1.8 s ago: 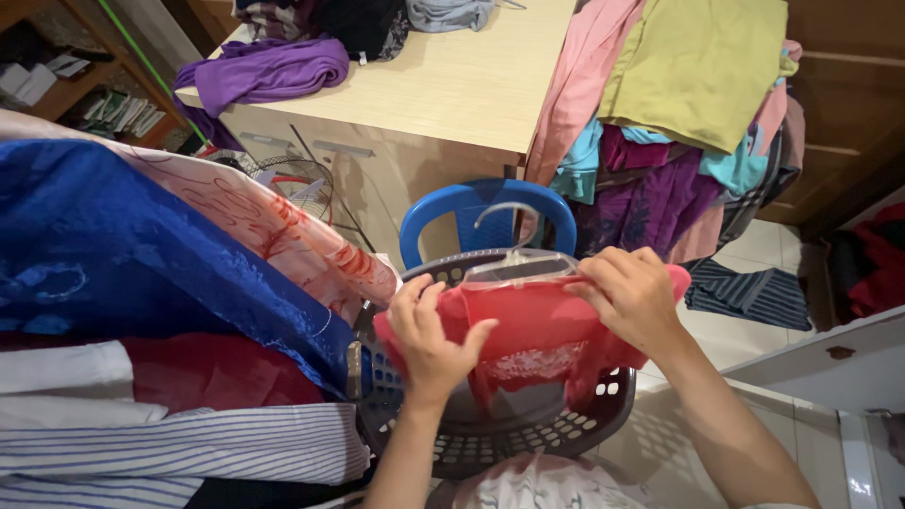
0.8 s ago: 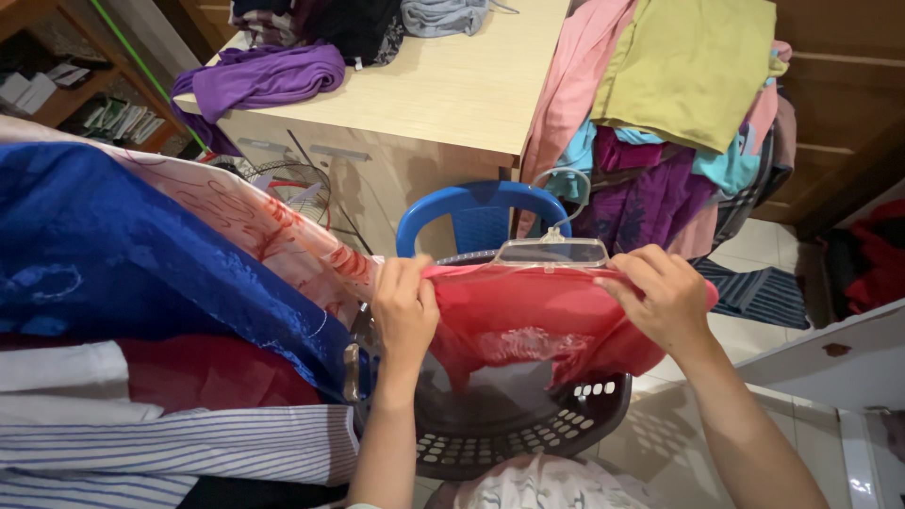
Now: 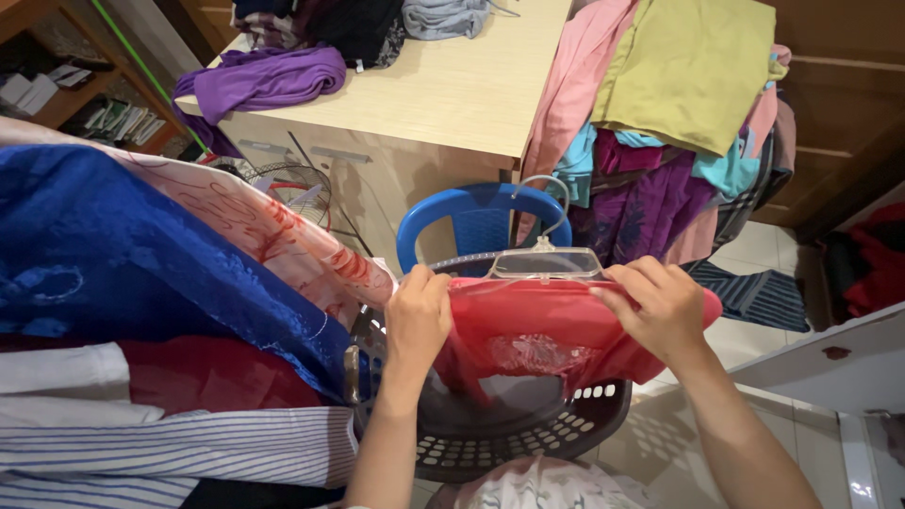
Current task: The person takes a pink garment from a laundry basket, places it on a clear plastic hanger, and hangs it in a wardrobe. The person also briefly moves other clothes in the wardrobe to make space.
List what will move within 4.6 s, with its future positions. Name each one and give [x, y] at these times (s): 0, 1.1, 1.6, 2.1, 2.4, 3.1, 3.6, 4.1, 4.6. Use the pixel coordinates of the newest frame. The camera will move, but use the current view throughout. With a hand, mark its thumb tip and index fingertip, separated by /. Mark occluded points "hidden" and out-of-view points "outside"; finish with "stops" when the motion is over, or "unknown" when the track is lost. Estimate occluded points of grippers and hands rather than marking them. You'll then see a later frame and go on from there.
pink top with lace trim: [537, 325] [532, 321] [538, 327] [530, 328] [536, 333] [529, 316] [499, 280] [496, 322] [583, 328]
clear plastic hanger: [544, 263] [543, 263] [540, 269] [548, 271] [548, 282] [534, 251] [486, 212] [486, 237] [632, 194]
left hand: [446, 286]/[448, 281] [435, 282]/[437, 267] [448, 294]/[448, 287] [442, 289]/[440, 279] [448, 305]/[445, 296] [444, 281]/[440, 275] [387, 263]/[382, 256] [386, 273]/[371, 259] [410, 256]/[398, 224]
right hand: [595, 289]/[612, 274] [591, 294]/[607, 279] [586, 296]/[603, 284] [591, 297]/[608, 283] [594, 301]/[610, 289] [588, 272]/[604, 244] [614, 238]/[650, 191] [638, 275]/[649, 266] [817, 281]/[835, 282]

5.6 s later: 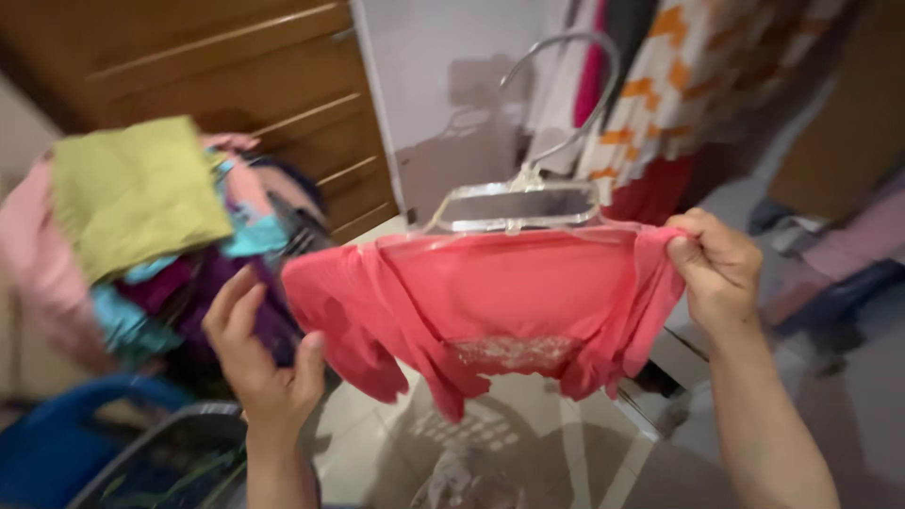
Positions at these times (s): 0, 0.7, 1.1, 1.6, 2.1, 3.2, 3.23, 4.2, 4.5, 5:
pink top with lace trim: [495, 304] [560, 209] [564, 146] [578, 130] [530, 195] [383, 359] [372, 358] [227, 449] [212, 443] [259, 430]
clear plastic hanger: [519, 206] [587, 110] [603, 77] [606, 65] [532, 151] [448, 243] [439, 240] [274, 322] [369, 221] [324, 225]
left hand: [318, 326]/[258, 289] [460, 146]/[447, 131] [479, 103]/[466, 95] [499, 115]/[484, 110] [433, 179]/[424, 170] [332, 303]/[308, 300] [319, 302]/[289, 301] [124, 359]/[111, 354] [97, 363]/[101, 369] [265, 344]/[272, 329]
right hand: [671, 238]/[666, 239] [717, 161]/[711, 163] [712, 128]/[715, 115] [667, 96]/[679, 61] [645, 156]/[628, 155] [523, 254]/[519, 257] [515, 256]/[511, 257] [369, 329]/[366, 335] [424, 284]/[408, 274] [309, 291]/[316, 278]

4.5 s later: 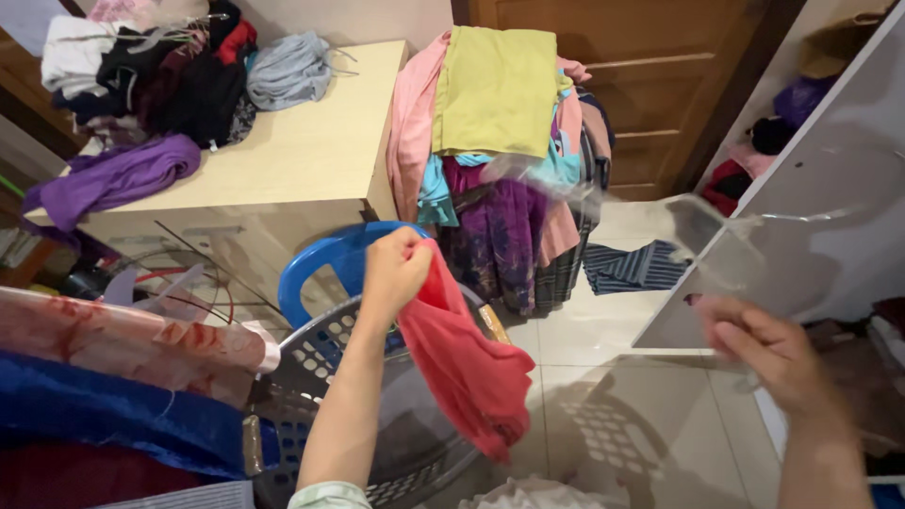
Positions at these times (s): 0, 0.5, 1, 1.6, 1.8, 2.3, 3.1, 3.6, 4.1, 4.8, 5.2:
pink top with lace trim: [464, 353] [514, 379] [549, 384] [535, 352] [535, 339] [527, 308] [527, 318] [521, 322] [513, 312] [571, 284] [564, 293]
clear plastic hanger: [693, 233] [660, 224] [634, 211] [697, 276] [680, 282] [643, 270] [648, 235] [638, 232] [471, 229] [522, 232] [518, 247]
left hand: [422, 245]/[421, 249] [551, 309]/[560, 298] [544, 318]/[538, 317] [521, 275]/[522, 277] [522, 242]/[519, 238] [522, 227]/[512, 219] [549, 256]/[532, 241] [520, 258]/[520, 235] [404, 263]/[405, 249] [433, 267]/[434, 263] [433, 284]/[438, 272]
right hand: [718, 333]/[703, 311] [605, 279]/[619, 270] [654, 254]/[694, 239] [756, 286]/[758, 282] [736, 295]/[741, 291] [681, 296]/[686, 299] [672, 250]/[702, 239] [545, 308]/[536, 286] [664, 278]/[661, 269] [725, 198]/[713, 198] [665, 246]/[679, 219]

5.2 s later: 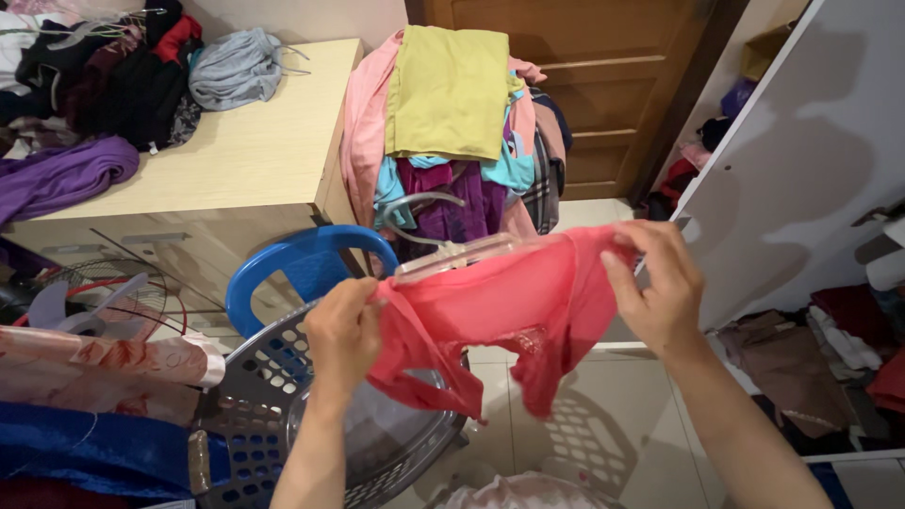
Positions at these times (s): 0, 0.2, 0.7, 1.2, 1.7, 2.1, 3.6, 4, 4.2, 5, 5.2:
pink top with lace trim: [502, 304] [499, 314] [507, 304] [506, 299] [506, 300] [522, 318] [512, 354] [470, 378] [465, 390] outside outside
clear plastic hanger: [455, 257] [459, 260] [462, 256] [474, 247] [484, 249] [515, 248] [513, 294] [469, 311] [479, 320] [782, 449] outside
left hand: [370, 297]/[374, 284] [391, 296]/[386, 290] [400, 299]/[392, 294] [406, 298]/[399, 293] [413, 300]/[407, 294] [434, 291]/[422, 278] [384, 317]/[385, 309] [345, 347]/[346, 339] [345, 348]/[345, 340] [560, 386]/[561, 381] [603, 426]/[607, 421]
right hand: [601, 255]/[612, 228] [579, 260]/[605, 222] [639, 209]/[637, 199] [609, 224]/[600, 211] [575, 233]/[580, 229] [577, 248]/[591, 244] [572, 296]/[590, 297] [534, 308]/[549, 311] [547, 324]/[559, 328] [869, 496]/outside outside

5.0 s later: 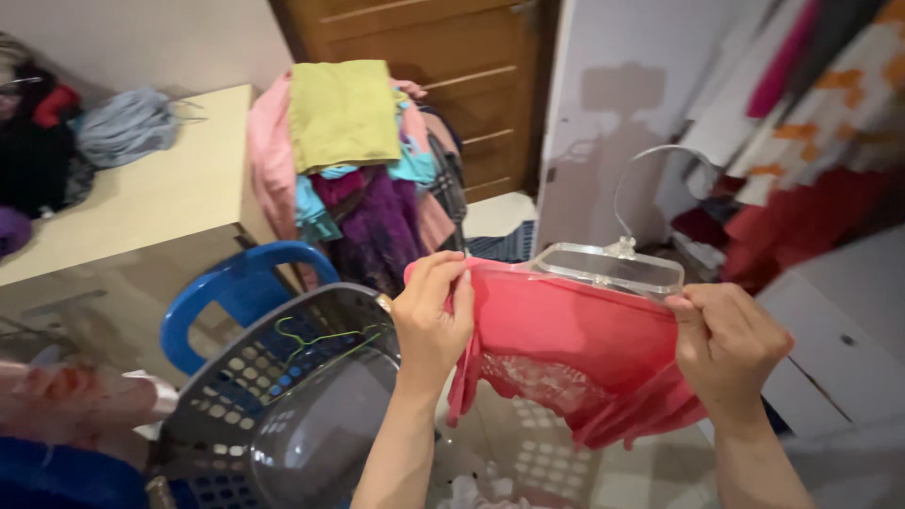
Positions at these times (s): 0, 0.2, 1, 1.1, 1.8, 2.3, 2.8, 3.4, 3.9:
pink top with lace trim: [566, 339] [611, 377] [566, 438] [550, 445] [506, 460] [494, 450] [498, 443] [508, 406] [563, 341]
clear plastic hanger: [609, 269] [645, 300] [599, 355] [577, 361] [509, 383] [495, 392] [492, 390] [519, 320] [546, 227]
left hand: [463, 274]/[461, 266] [499, 295]/[499, 287] [446, 372]/[440, 362] [430, 378]/[426, 369] [385, 408]/[378, 406] [376, 391]/[371, 387] [410, 397]/[405, 396] [385, 359]/[381, 353] [411, 305]/[404, 300]
right hand: [670, 288]/[686, 300] [713, 323]/[730, 334] [671, 368]/[683, 378] [651, 376]/[661, 385] [581, 393]/[594, 401] [571, 403]/[583, 406] [566, 397]/[578, 401] [632, 334]/[645, 322] [763, 323]/[827, 267]

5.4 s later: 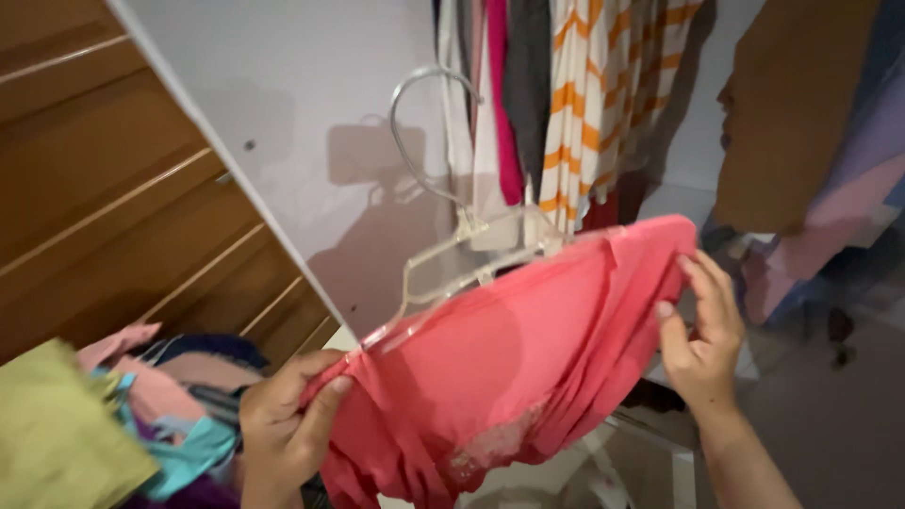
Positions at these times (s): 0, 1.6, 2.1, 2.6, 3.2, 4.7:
pink top with lace trim: [502, 368] [639, 73] [603, 88] [612, 95] [623, 105] [598, 127]
bunch of assorted shirts on hangers: [537, 106] [537, 106] [537, 106] [556, 72] [579, 31] [509, 127]
left hand: [346, 375]/[341, 360] outside outside unknown
right hand: [665, 304]/[683, 262] [682, 222]/[690, 196] [682, 234]/[685, 212] [739, 208]/[749, 183] [834, 177]/[856, 156] [672, 255]/[680, 236]

